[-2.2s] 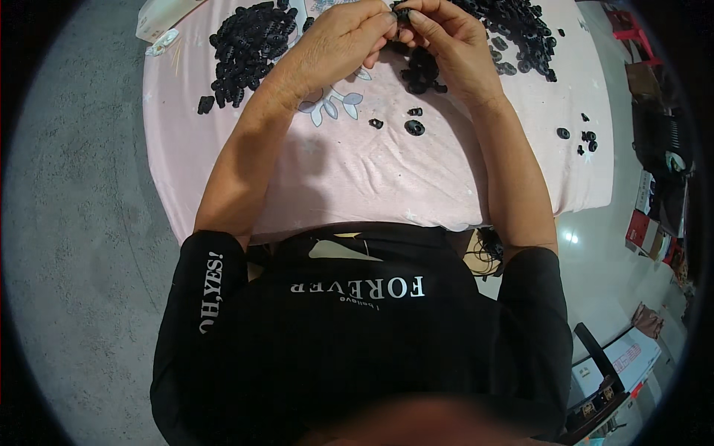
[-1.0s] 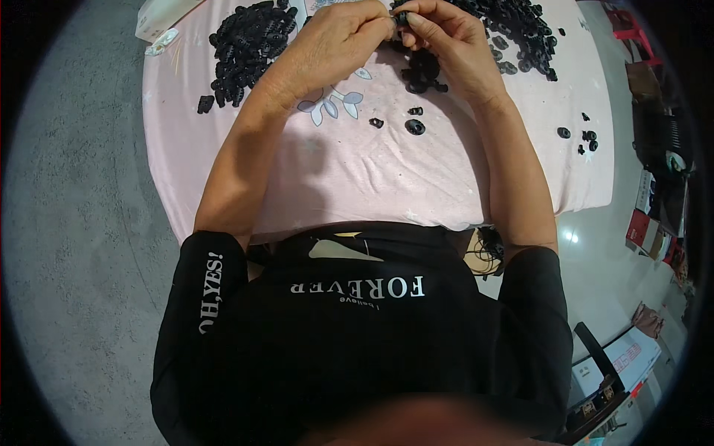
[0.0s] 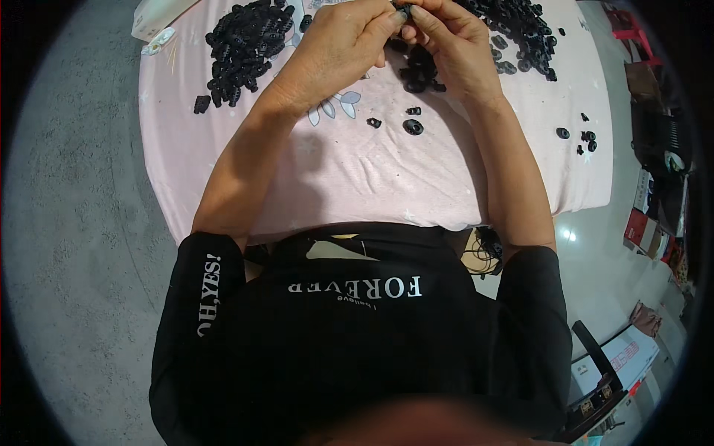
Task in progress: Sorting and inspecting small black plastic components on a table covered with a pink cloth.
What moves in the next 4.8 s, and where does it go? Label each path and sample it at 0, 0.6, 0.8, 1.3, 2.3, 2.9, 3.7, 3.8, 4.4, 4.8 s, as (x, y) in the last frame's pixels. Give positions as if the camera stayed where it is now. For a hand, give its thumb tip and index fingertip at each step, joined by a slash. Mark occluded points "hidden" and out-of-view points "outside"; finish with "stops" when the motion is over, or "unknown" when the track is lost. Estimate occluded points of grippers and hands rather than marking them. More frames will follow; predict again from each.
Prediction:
black oval plastic shell: hidden hidden hidden hidden hidden (380, 42) (382, 41) (377, 37) (392, 14) (410, 8)
left hand: (398, 16)/(400, 36) (395, 26)/(393, 47) (395, 30)/(390, 49) (388, 30)/(392, 30) (418, 37)/(416, 18) (255, 23)/(254, 18) (381, 38)/(384, 31) (376, 35)/(378, 29) (384, 16)/(387, 13) (341, 5)/outside
right hand: (412, 8)/(400, 3) (408, 16)/(400, 12) (405, 21)/(398, 20) (416, 18)/outside (413, 17)/outside (425, 8)/(419, 4) (418, 14)/(412, 12) (416, 14)/(411, 13) (395, 27)/(391, 18) (409, 15)/(406, 10)

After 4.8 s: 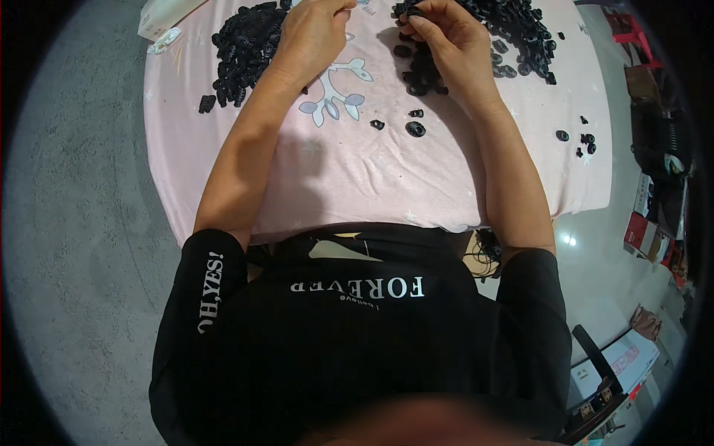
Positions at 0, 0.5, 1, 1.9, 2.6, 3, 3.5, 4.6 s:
black oval plastic shell: (413, 13) (410, 14) (404, 17) (401, 21) (401, 21) (401, 23) (401, 23) (412, 10)
left hand: (346, 10)/(352, 5) (355, 22)/(367, 9) (352, 19)/(354, 17) (383, 19)/(384, 23) (393, 24)/(393, 25) (392, 23)/(391, 25) (394, 24)/(389, 29) (416, 114)/(421, 107)
right hand: (412, 21)/(409, 15) (411, 21)/(406, 15) (409, 25)/(403, 19) (408, 22)/(396, 18) (406, 20)/(396, 18) (405, 23)/(394, 22) (405, 23)/(393, 23) (418, 11)/(408, 7)

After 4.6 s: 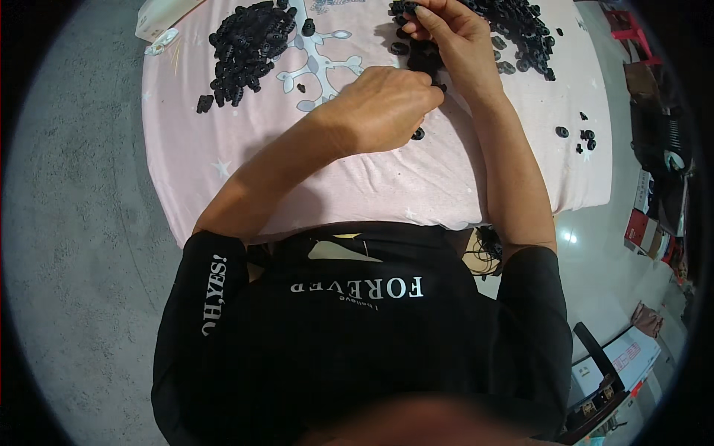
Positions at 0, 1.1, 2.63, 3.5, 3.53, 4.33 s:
black oval plastic shell: (411, 8) (403, 11) (399, 17) stops
black oval plastic shell with hole: (416, 133) (387, 85) stops
left hand: (415, 111)/(421, 104) (390, 22)/(394, 23) (383, 17)/(388, 17) (384, 18)/(390, 21) (385, 18)/(391, 21) (384, 16)/(392, 15)
right hand: (417, 8)/(407, 4) (412, 11)/(401, 9) (406, 15)/(397, 14) stops

